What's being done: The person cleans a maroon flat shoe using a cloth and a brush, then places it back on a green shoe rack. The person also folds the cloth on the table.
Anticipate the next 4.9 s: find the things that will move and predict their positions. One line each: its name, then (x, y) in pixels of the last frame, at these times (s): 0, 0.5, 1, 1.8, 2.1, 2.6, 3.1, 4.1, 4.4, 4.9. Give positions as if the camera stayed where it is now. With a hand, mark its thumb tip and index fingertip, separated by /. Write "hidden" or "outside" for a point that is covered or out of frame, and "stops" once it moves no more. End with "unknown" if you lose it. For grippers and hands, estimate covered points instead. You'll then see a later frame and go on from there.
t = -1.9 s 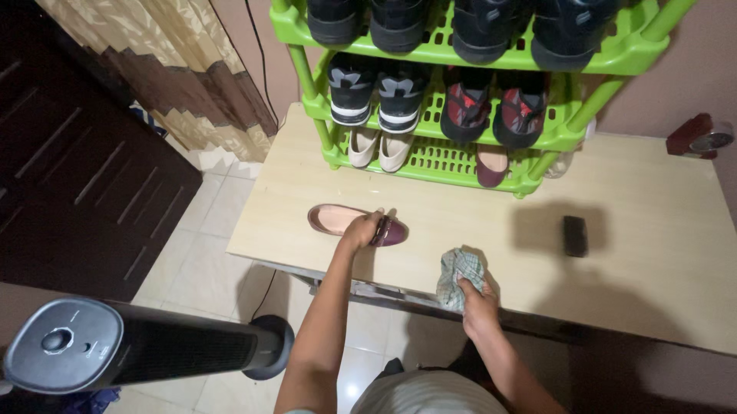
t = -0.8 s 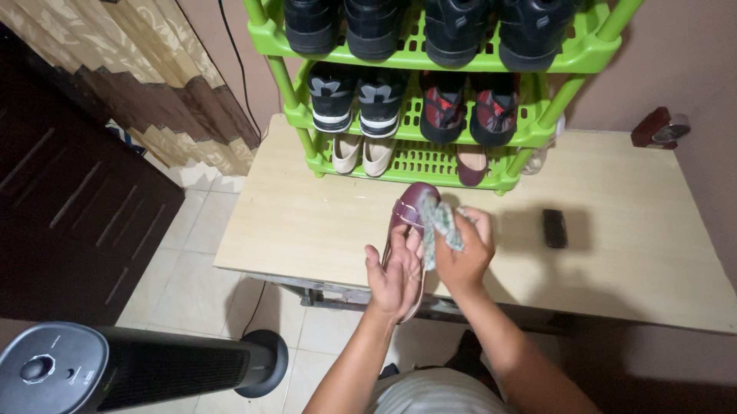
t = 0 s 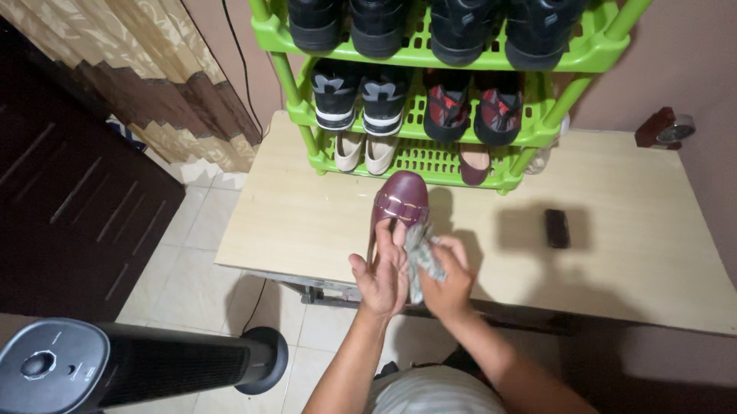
maroon flat shoe with buckle: (396, 236) (403, 246) (369, 242) (380, 274) (381, 273) (378, 271) (373, 272) (377, 262) (377, 260) (365, 258)
green and white checked cloth: (421, 256) (460, 228) (417, 270) (419, 247) (454, 214) (421, 245) (419, 271) (420, 234) (429, 244) (440, 254)
left hand: (347, 257)/(396, 209) (374, 287)/(413, 238) (322, 274)/(369, 234) (437, 292)/(442, 268) (434, 303)/(437, 264) (428, 306)/(430, 269) (417, 307)/(418, 283) (417, 307)/(414, 252) (414, 309)/(410, 248) (370, 306)/(371, 227)
right hand: (423, 258)/(428, 242) (458, 229)/(467, 212) (415, 264)/(414, 247) (424, 266)/(423, 242) (454, 211)/(462, 204) (416, 260)/(420, 245) (436, 280)/(413, 274) (426, 244)/(427, 229) (423, 250)/(427, 236) (446, 249)/(447, 230)

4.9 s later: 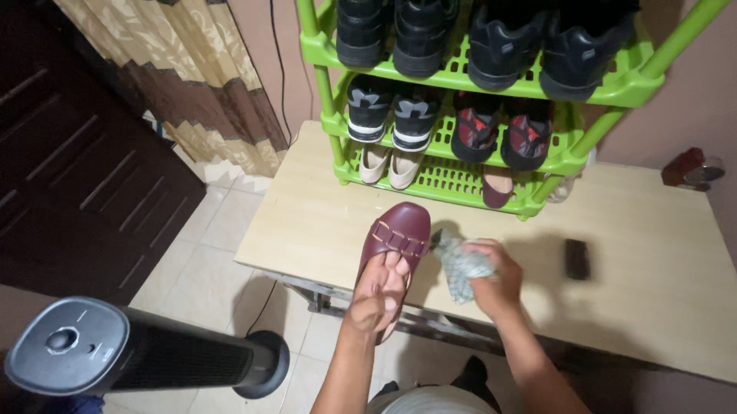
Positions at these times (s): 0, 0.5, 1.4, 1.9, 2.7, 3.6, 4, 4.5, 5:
maroon flat shoe with buckle: (390, 260) (401, 249) (410, 265) (393, 254) (413, 272) (402, 270) (383, 263) (377, 264) (364, 266)
green and white checked cloth: (461, 265) (436, 278) (436, 264) (462, 269) (444, 219) (475, 237) (458, 252) (449, 251) (449, 254)
left hand: (392, 307)/(397, 230) (359, 271)/(401, 223) (398, 282)/(435, 238) (346, 269)/(387, 247) (395, 279)/(435, 250) (391, 293)/(431, 242) (446, 260)/(428, 238) (427, 261)/(407, 239) (415, 251)/(393, 233)
right hand: (466, 260)/(469, 242) (438, 281)/(441, 256) (437, 271)/(436, 248) (457, 272)/(470, 252) (435, 224)/(442, 209) (498, 215)/(469, 203) (500, 227)/(456, 222) (481, 254)/(463, 233) (485, 251)/(455, 230)

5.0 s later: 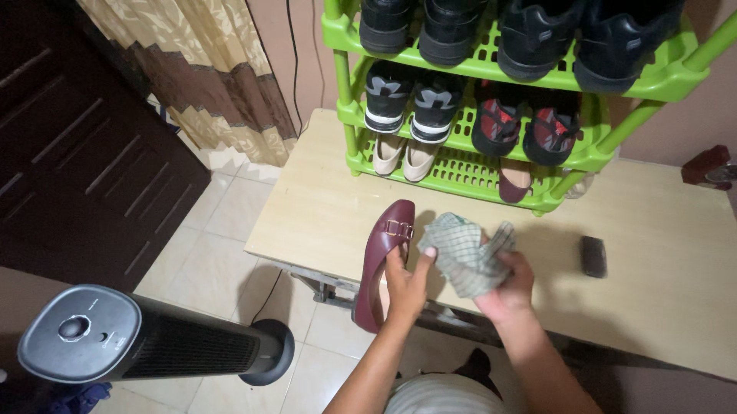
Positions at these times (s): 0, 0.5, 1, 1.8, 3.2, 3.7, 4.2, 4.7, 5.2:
maroon flat shoe with buckle: (382, 263) (393, 246) (389, 243) (396, 245) stops
green and white checked cloth: (466, 253) (462, 258) (468, 258) (485, 252) (516, 254) (526, 248) (521, 266) (513, 249) (521, 253)
left hand: (432, 249)/(408, 231) (442, 277)/(421, 223) (427, 252)/(408, 222) (425, 226)/(417, 232) (493, 251)/(485, 218) (482, 262)/(484, 230) (483, 263)/(483, 247) (481, 259)/(452, 232) (463, 268)/(428, 245)
right hand: (504, 251)/(473, 228) (506, 223)/(457, 234) (513, 217)/(492, 249) (492, 254)/(489, 251) (510, 240)/(485, 239) (506, 263)/(503, 235) (516, 248)/(499, 244) (543, 264)/(488, 236) (512, 265)/(501, 242)

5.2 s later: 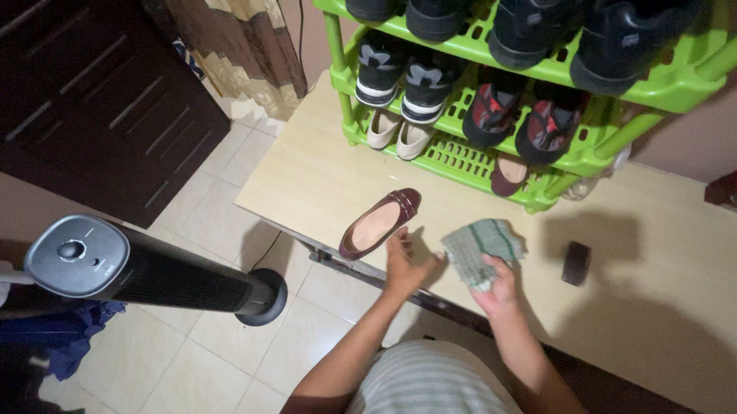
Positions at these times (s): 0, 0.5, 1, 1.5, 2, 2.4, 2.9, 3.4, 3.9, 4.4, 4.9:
maroon flat shoe with buckle: (379, 224) (383, 221) (414, 228) (430, 232) (419, 230) (420, 231) (419, 236) (419, 232) (417, 218) (385, 186) (400, 188)
green and white checked cloth: (481, 250) (498, 276) (506, 247) (444, 238) (437, 220) (422, 225) (450, 216) (428, 217) (422, 239) (404, 280) (436, 269)
left hand: (437, 255)/(406, 228) (368, 188)/(395, 203) (373, 204)/(421, 207) (380, 220)/(446, 208) (396, 237)/(438, 211) (375, 236)/(431, 207) (329, 224)/(429, 202) (333, 225)/(416, 193) (328, 221)/(410, 190) (300, 191)/(363, 145) (327, 187)/(375, 148)
right hand: (485, 259)/(481, 235) (500, 287)/(501, 262) (504, 254)/(510, 232) (438, 248)/(449, 216) (441, 238)/(436, 205) (429, 249)/(412, 217) (447, 234)/(457, 196) (438, 237)/(445, 194) (434, 248)/(444, 207) (418, 299)/(405, 273) (456, 247)/(431, 240)

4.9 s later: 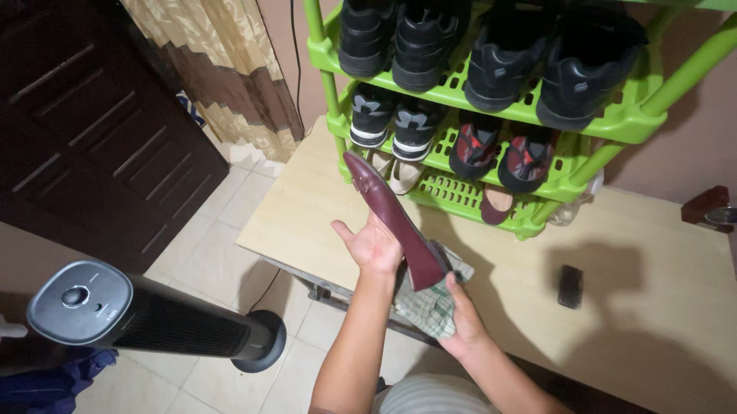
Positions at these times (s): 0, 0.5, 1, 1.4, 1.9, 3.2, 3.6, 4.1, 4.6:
maroon flat shoe with buckle: (395, 221) (400, 233) (393, 270) (398, 272) (394, 287) (430, 254) (421, 238) (409, 256) (404, 248)
green and white checked cloth: (432, 298) (460, 277) (480, 259) (474, 257) (467, 256) (473, 250) (447, 283) (471, 272) (476, 270)
left hand: (325, 222)/(370, 184) (343, 258)/(400, 221) (429, 267)/(428, 305) (423, 269)/(422, 307) (427, 274)/(435, 301) (399, 252)/(433, 241) (388, 238)/(410, 223) (363, 249)/(371, 244) (318, 278)/(381, 233)
right hand: (450, 275)/(426, 270) (466, 269)/(458, 247) (456, 272)/(472, 242) (472, 262)/(463, 237) (473, 259)/(462, 233) (466, 268)/(456, 249) (436, 291)/(435, 274) (489, 261)/(473, 244) (479, 259)/(473, 246)

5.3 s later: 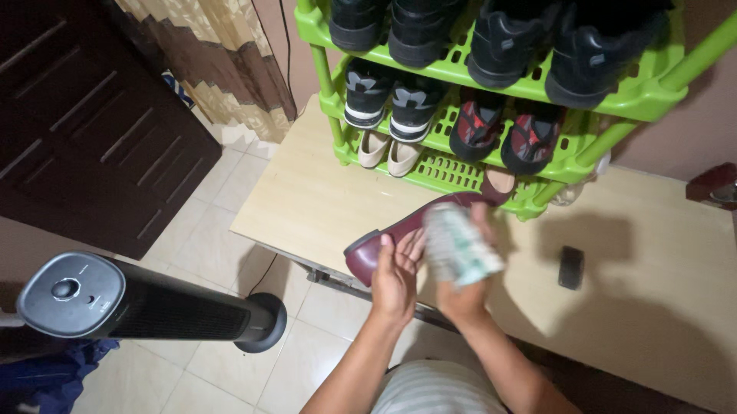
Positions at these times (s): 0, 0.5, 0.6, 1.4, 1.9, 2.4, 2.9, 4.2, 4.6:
maroon flat shoe with buckle: (411, 232) (408, 239) (411, 240) (409, 242) (415, 248) (436, 240) (450, 236) (453, 236) (439, 237)
green and white checked cloth: (461, 244) (463, 234) (459, 235) (468, 252) (496, 237) (519, 233) (527, 222) (407, 287) (452, 240)
left hand: (384, 239)/(417, 228) (381, 250)/(423, 242) (386, 249)/(425, 241) (375, 247)/(413, 241) (365, 243)/(407, 239) (380, 248)/(414, 240) (411, 276)/(407, 265) (359, 261)/(403, 263) (365, 287)/(395, 278)
right hand: (444, 254)/(466, 219) (455, 243)/(463, 213) (446, 244)/(455, 214) (460, 262)/(469, 239) (484, 233)/(486, 214) (503, 225)/(519, 211) (512, 212)/(516, 197) (406, 300)/(398, 270) (446, 247)/(448, 223)

